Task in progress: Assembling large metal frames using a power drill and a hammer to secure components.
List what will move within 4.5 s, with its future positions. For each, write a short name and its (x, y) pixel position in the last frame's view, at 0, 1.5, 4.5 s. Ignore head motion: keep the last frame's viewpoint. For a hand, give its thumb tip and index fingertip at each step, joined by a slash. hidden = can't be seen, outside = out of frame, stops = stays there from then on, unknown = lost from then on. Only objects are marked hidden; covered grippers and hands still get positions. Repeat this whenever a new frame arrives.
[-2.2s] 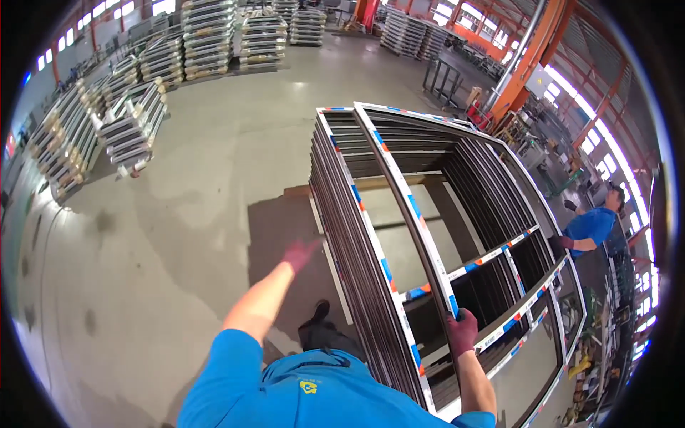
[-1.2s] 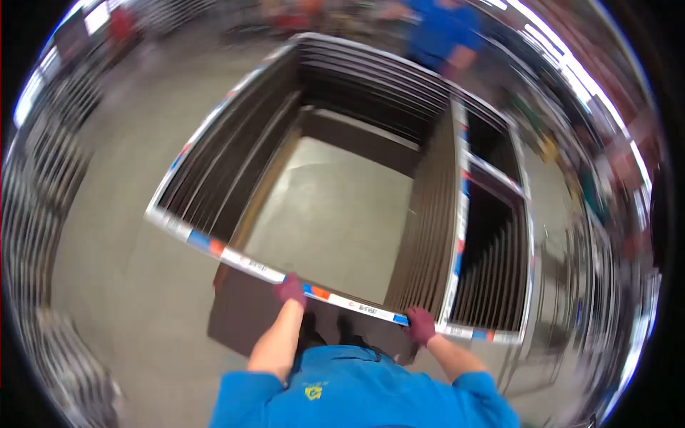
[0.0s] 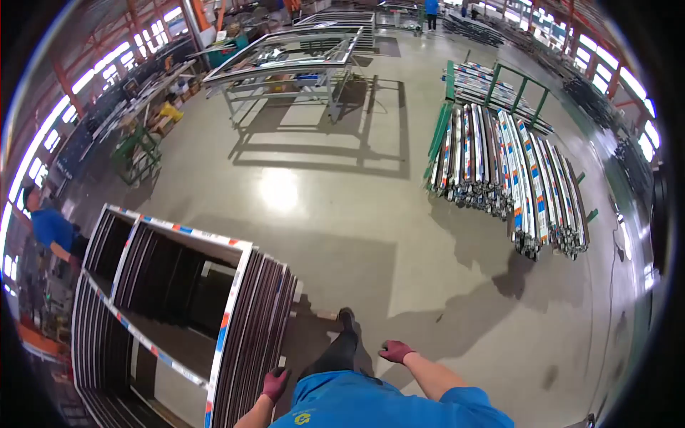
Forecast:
left hand: (289, 372)/(287, 370) (360, 121)/(357, 126) (383, 36)/(383, 38)
right hand: (380, 355)/(383, 351) (422, 131)/(425, 136) (408, 34)/(409, 35)

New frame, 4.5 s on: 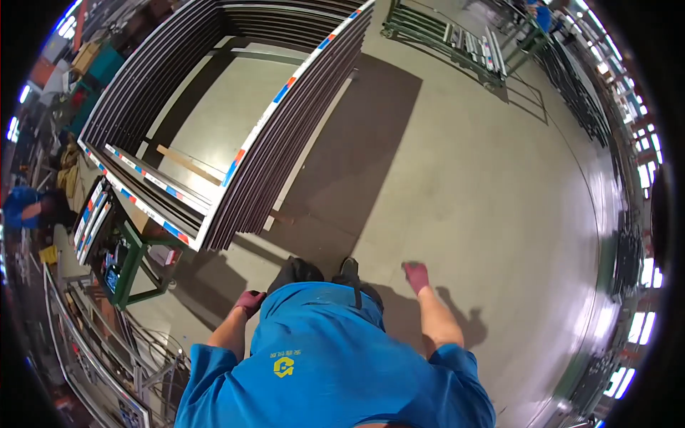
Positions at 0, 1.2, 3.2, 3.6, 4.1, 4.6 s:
left hand: (265, 291)/(263, 297) (421, 212)/(425, 217) (245, 128)/(241, 153) (338, 324)/(343, 329) (383, 325)/(389, 314) (327, 403)/(331, 402)
right hand: (403, 269)/(406, 271) (312, 85)/(314, 92) unknown

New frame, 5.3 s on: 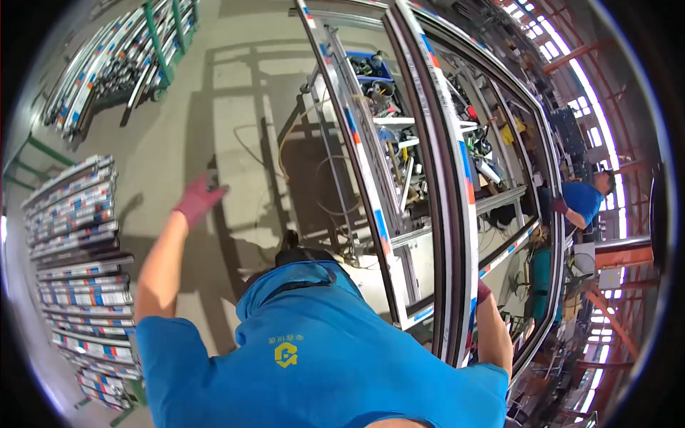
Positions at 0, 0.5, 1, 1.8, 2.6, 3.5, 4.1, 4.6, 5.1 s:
bunch of open rectangular metal frames: hidden (453, 97) (413, 63) (398, 67) (400, 122) stops
short white profile strip: hidden hidden hidden hidden (405, 174) (397, 174) (416, 212) (414, 189) (414, 189)
left hand: (222, 192)/(210, 176) (366, 84)/(356, 88) (350, 53)/(341, 55) (328, 46)/(323, 54) (304, 52)/(299, 30) (361, 106)/(366, 108) (386, 170)/(392, 171) (349, 97)/(355, 92) (350, 99)/(358, 92)

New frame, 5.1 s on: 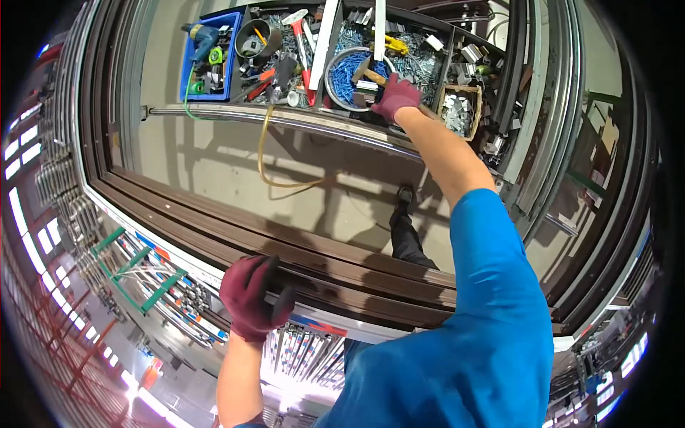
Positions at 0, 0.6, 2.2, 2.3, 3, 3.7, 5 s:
wooden-handled hammer: (385, 83) (378, 89) (468, 374) (467, 371) (527, 308) (510, 297) (508, 264)
small metal connector block: (366, 91) (356, 97) (270, 286) (268, 287) (403, 321) (410, 319) (412, 316)
left hand: (291, 289)/(275, 261) (295, 290)/(278, 261) (287, 256)/(276, 209) (288, 258)/(277, 210) (401, 296)/(400, 253) (391, 327)/(398, 266) (400, 337)/(396, 266)
right hand: (373, 106)/(395, 78) (354, 98)/(373, 91) (433, 332)/(431, 317) (432, 333)/(430, 319) (531, 294)/(533, 265) (505, 292)/(494, 258) (495, 280)/(489, 242)

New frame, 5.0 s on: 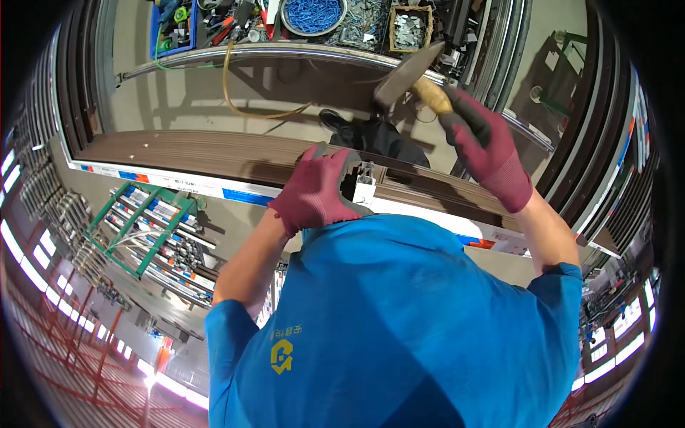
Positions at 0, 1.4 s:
wooden-handled hammer: (443, 109) (384, 102)
small metal connector block: (365, 184) (355, 101)
left hand: (363, 221)/(350, 149) (352, 121)/(324, 85)
right hand: (443, 141)/(432, 110) (366, 99)/(371, 72)

